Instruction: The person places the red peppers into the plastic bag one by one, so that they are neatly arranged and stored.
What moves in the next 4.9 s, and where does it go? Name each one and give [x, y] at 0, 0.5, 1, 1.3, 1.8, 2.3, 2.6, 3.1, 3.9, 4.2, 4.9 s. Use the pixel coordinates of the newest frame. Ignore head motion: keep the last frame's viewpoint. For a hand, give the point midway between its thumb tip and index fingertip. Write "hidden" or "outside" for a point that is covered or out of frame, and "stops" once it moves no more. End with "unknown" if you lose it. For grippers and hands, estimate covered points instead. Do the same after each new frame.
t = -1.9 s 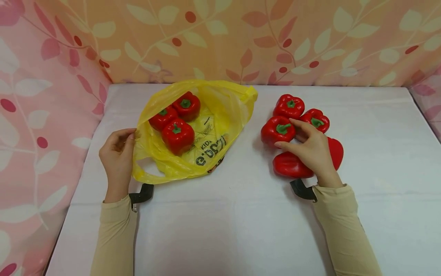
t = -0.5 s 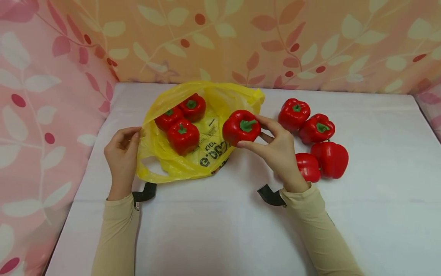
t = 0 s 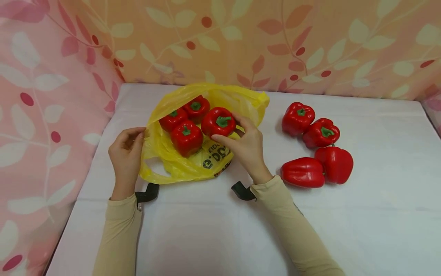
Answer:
red bell pepper: [218, 123] [214, 119] [212, 121] [211, 122] [210, 124] [208, 125] [207, 125] stops
right hand: [221, 122] [216, 118] [214, 120] [212, 121] [211, 123] [212, 126] [211, 126] [209, 127] [210, 126] [212, 125] [229, 128]

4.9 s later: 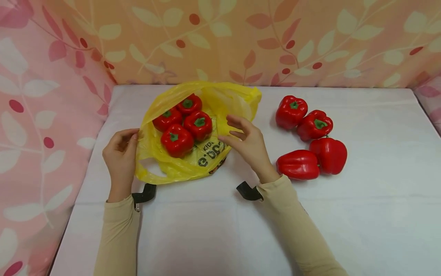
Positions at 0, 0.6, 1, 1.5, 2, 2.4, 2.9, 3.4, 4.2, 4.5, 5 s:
red bell pepper: [298, 165] [298, 165] [298, 165] [298, 165] [298, 165] [298, 165] [298, 165] [297, 165] [279, 169] [275, 168] [274, 169]
right hand: [223, 125] [246, 135] [272, 142] [304, 155] [326, 168] [323, 178] [314, 176] [309, 170] [286, 174] [282, 173] [278, 171]

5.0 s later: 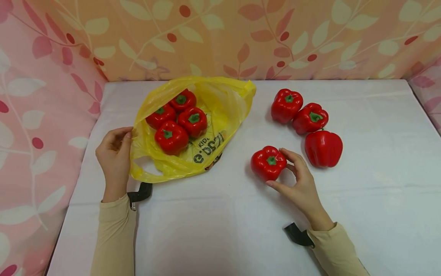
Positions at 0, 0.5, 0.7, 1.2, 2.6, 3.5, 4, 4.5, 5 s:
red bell pepper: [269, 163] [268, 164] [268, 163] [260, 158] [231, 128] [214, 101] stops
right hand: [274, 165] [273, 167] [272, 166] [266, 161] [237, 130] [217, 102] stops

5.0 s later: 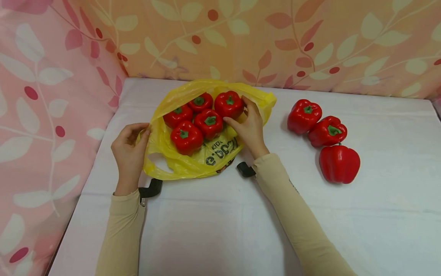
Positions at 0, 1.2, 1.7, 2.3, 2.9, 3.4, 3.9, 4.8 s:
right hand: [233, 105] [242, 117] [268, 125] [315, 134] [354, 136] [368, 143] [355, 154] [346, 160]

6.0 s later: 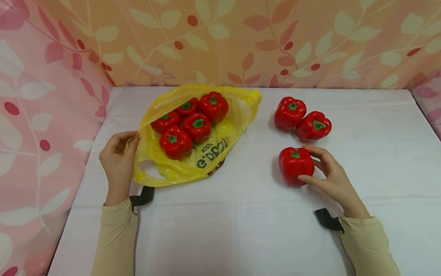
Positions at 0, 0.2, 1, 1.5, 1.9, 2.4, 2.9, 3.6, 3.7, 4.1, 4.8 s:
red bell pepper: [296, 166] [296, 166] [296, 167] [295, 167] [284, 160] [252, 151] [214, 144] [201, 152] [202, 152] [200, 157] [200, 157]
right hand: [303, 162] [302, 164] [305, 167] [302, 169] [292, 161] [260, 152] [221, 146] [207, 154] [207, 155] [204, 161] [202, 160]

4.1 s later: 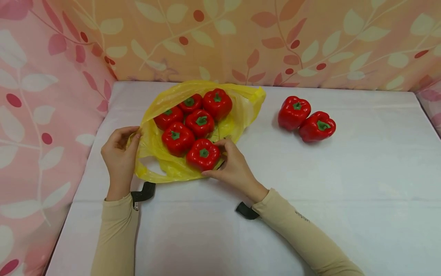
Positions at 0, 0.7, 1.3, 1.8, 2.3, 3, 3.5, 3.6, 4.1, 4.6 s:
right hand: [207, 159] [204, 158] [208, 154] [221, 143] [251, 122] [285, 107] [300, 103] [302, 102] [305, 101] [300, 103]

